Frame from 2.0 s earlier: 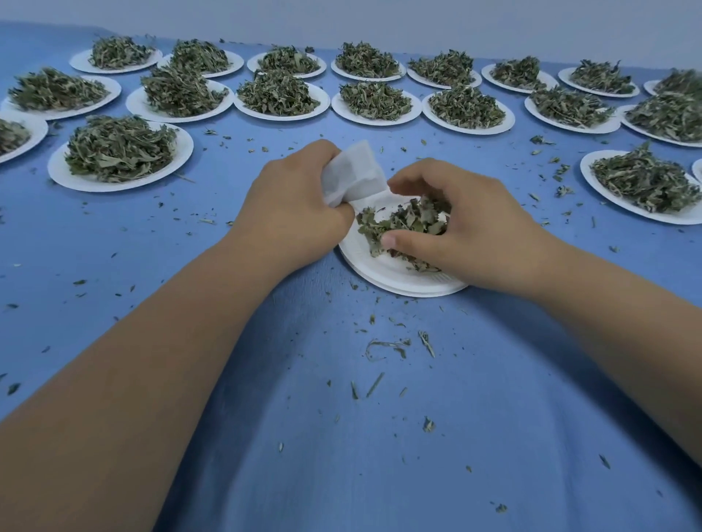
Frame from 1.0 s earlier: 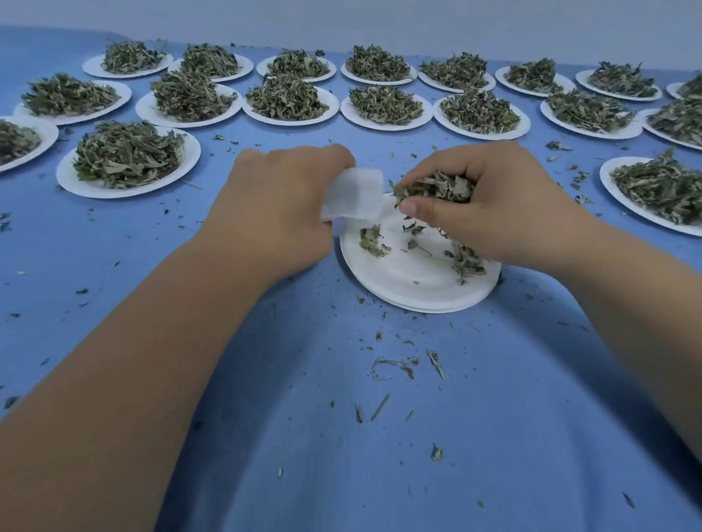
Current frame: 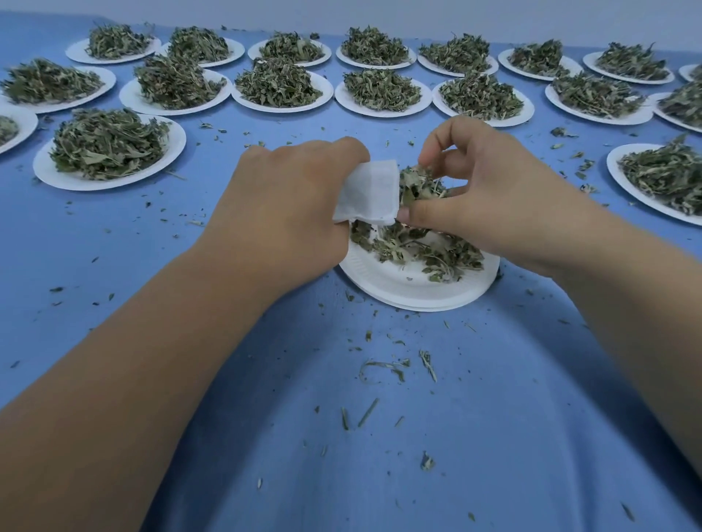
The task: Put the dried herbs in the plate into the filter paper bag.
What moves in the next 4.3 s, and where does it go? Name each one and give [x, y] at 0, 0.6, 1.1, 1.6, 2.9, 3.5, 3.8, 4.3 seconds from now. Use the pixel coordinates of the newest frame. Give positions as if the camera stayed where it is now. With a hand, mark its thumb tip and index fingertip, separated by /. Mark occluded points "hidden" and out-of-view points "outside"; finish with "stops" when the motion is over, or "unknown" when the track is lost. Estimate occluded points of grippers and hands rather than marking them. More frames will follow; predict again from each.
bunch of dried herbs: [419, 188] [415, 193] [409, 193] [383, 194] [374, 185] [408, 253] stops
left hand: [333, 207]/[359, 164] [361, 213]/[362, 175] [372, 218]/[372, 188] [367, 213]/[368, 184] [367, 204]/[380, 145] [372, 203]/[381, 139] [381, 212]/[392, 145] [372, 192]/[382, 130]
right hand: [395, 212]/[418, 170] [394, 210]/[386, 183] [380, 211]/[389, 190] [400, 195]/[380, 179] [387, 184]/[371, 161] [415, 198]/[375, 187] [400, 220]/[373, 231] [416, 201]/[369, 177]

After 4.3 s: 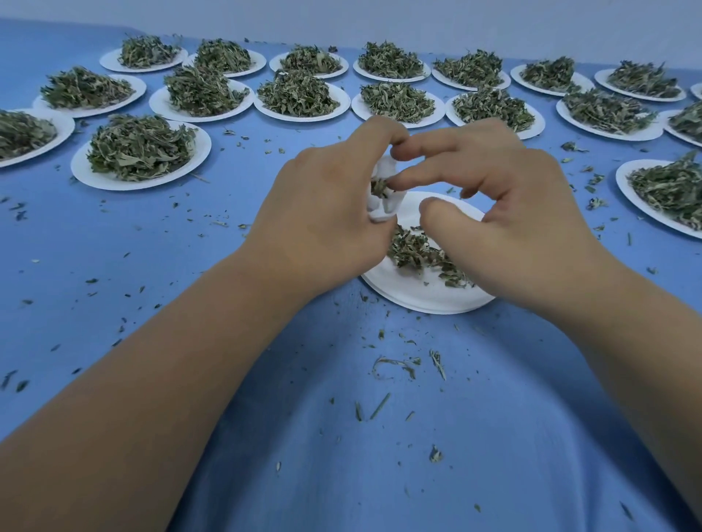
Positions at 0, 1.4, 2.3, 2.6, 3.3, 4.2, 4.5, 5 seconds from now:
white filter paper bag: [382, 189] [388, 189] [345, 158] [346, 162] [378, 188] [378, 200] [380, 201] [386, 187]
bunch of dried herbs: [419, 252] [419, 252] [419, 252] [419, 252] [385, 261] [441, 287] [447, 282] [471, 167]
left hand: [389, 198]/[400, 141] [405, 209]/[423, 111] [351, 189]/[349, 161] [364, 196]/[372, 162] [372, 216]/[368, 198] [357, 225]/[364, 211] [358, 224]/[368, 210] [360, 209]/[374, 184]
right hand: [432, 208]/[388, 185] [424, 225]/[376, 190] [366, 179]/[362, 136] [350, 201]/[340, 194] [388, 305]/[375, 249] [406, 272]/[419, 287] [401, 265]/[451, 290] [492, 62]/[486, 110]

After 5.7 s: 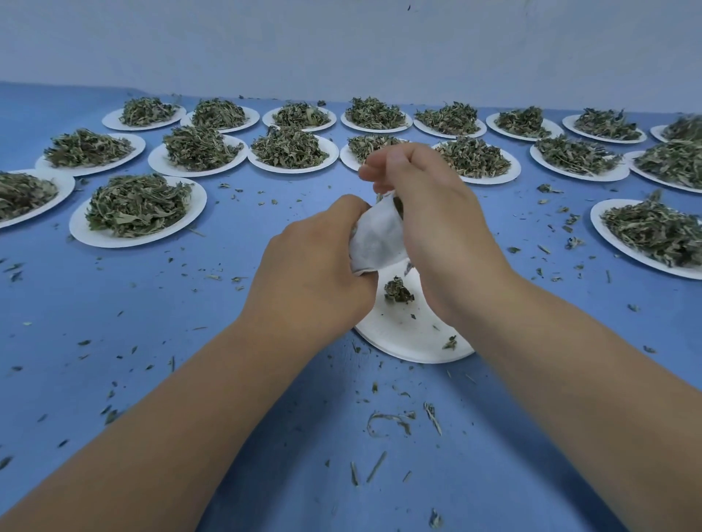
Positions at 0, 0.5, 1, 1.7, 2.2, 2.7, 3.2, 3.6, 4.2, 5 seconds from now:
white filter paper bag: [376, 238] [376, 233] [363, 234] [381, 256] [360, 235] [357, 230] [364, 232] [371, 235] [349, 226] [364, 238]
bunch of dried herbs: [399, 205] [404, 210] [398, 220] hidden hidden hidden hidden hidden hidden hidden
left hand: [358, 261]/[369, 237] [363, 258]/[370, 228] [353, 258]/[361, 227] [358, 271]/[384, 235] [361, 254]/[358, 231] [349, 254]/[347, 224] [351, 256]/[357, 225] [356, 258]/[369, 220] [346, 244]/[347, 215] [351, 258]/[361, 224]
right hand: [394, 165]/[364, 167] [406, 218]/[387, 159] [420, 235]/[410, 214] [407, 256]/[378, 247] [408, 264]/[381, 255] [388, 323]/[364, 286] [418, 276]/[401, 281] [403, 221]/[399, 212] [441, 200]/[420, 207] [408, 222]/[406, 212]

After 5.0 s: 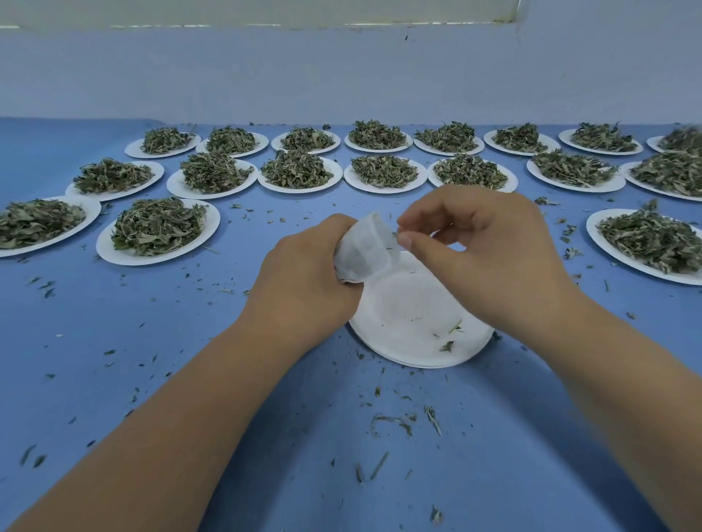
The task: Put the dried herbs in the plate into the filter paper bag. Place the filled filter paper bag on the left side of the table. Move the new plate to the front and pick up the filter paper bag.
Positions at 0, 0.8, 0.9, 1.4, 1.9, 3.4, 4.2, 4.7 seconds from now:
white filter paper bag: [363, 250] [244, 197] [180, 203] outside outside outside outside hidden
paper plate of dried herbs: [158, 229] [158, 229] [158, 229] hidden hidden [187, 229] [418, 304] [418, 304]
left hand: [353, 270]/[362, 238] [273, 201]/[254, 188] [203, 188]/[189, 176] outside outside [84, 225]/[100, 232] [311, 257]/[315, 258] [376, 246]/[375, 239]
right hand: [404, 235]/[401, 226] [277, 230]/[271, 163] [186, 256]/[193, 170] outside outside [216, 195]/[225, 192] [490, 260]/[479, 243] [516, 256]/[505, 242]

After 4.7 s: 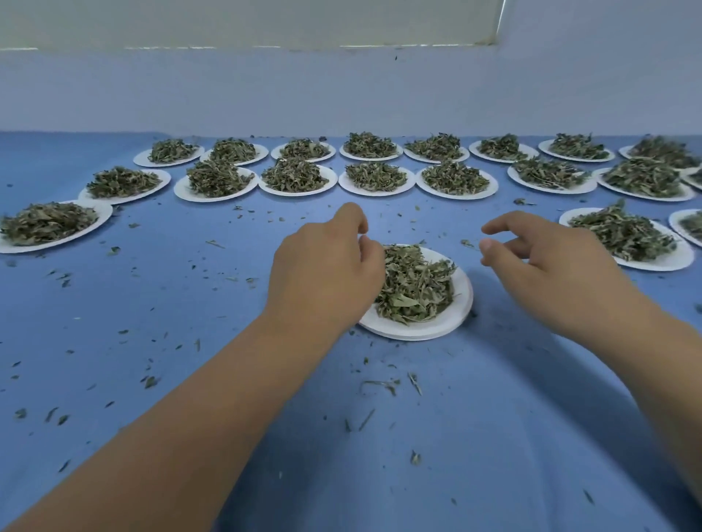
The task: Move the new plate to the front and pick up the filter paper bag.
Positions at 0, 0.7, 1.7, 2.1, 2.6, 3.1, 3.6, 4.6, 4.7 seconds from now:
white filter paper bag: hidden outside outside outside outside [665, 185] [330, 123] [261, 208] [259, 197]
left hand: [364, 233]/[363, 228] outside outside outside outside [685, 253]/[637, 130] [307, 139]/[325, 114] [255, 171]/[255, 188] [237, 159]/[203, 149]
right hand: [486, 239]/[479, 231] outside outside outside outside [638, 137]/[645, 139] [398, 133]/[404, 115] [299, 204]/[295, 209] [305, 199]/[305, 199]

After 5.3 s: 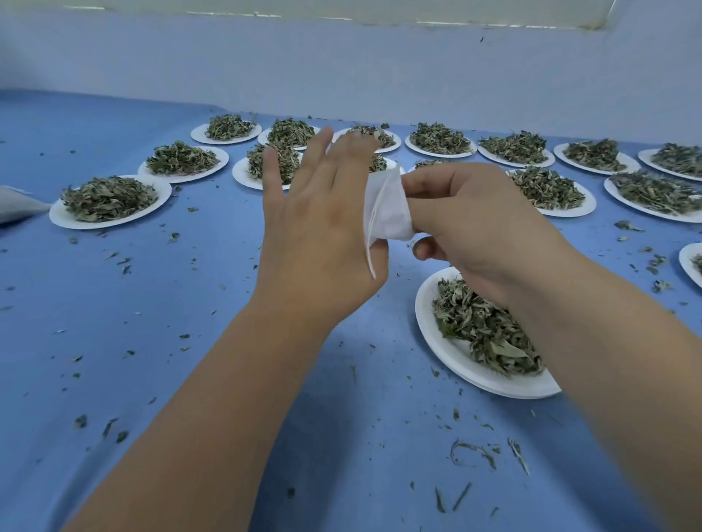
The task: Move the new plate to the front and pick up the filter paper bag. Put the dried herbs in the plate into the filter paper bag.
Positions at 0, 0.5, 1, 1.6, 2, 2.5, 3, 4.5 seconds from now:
white filter paper bag: [386, 208] [400, 243] [411, 267] [423, 276] [468, 273] [464, 271] [469, 293] [466, 281]
pinch of dried herbs: hidden hidden hidden [509, 302] [523, 259] [495, 257] [488, 274] [497, 276]
left hand: [374, 235]/[371, 149] [386, 260]/[401, 244] [416, 273]/[426, 231] [412, 288]/[431, 243] [456, 280]/[467, 245] [471, 281]/[466, 259] [476, 295]/[476, 271] [462, 289]/[466, 270]
right hand: [394, 220]/[373, 204] [426, 234]/[394, 252] [415, 270]/[390, 271] [497, 311]/[482, 294] [515, 273]/[524, 250] [507, 274]/[516, 266] [497, 287]/[502, 272] [499, 289]/[507, 274]

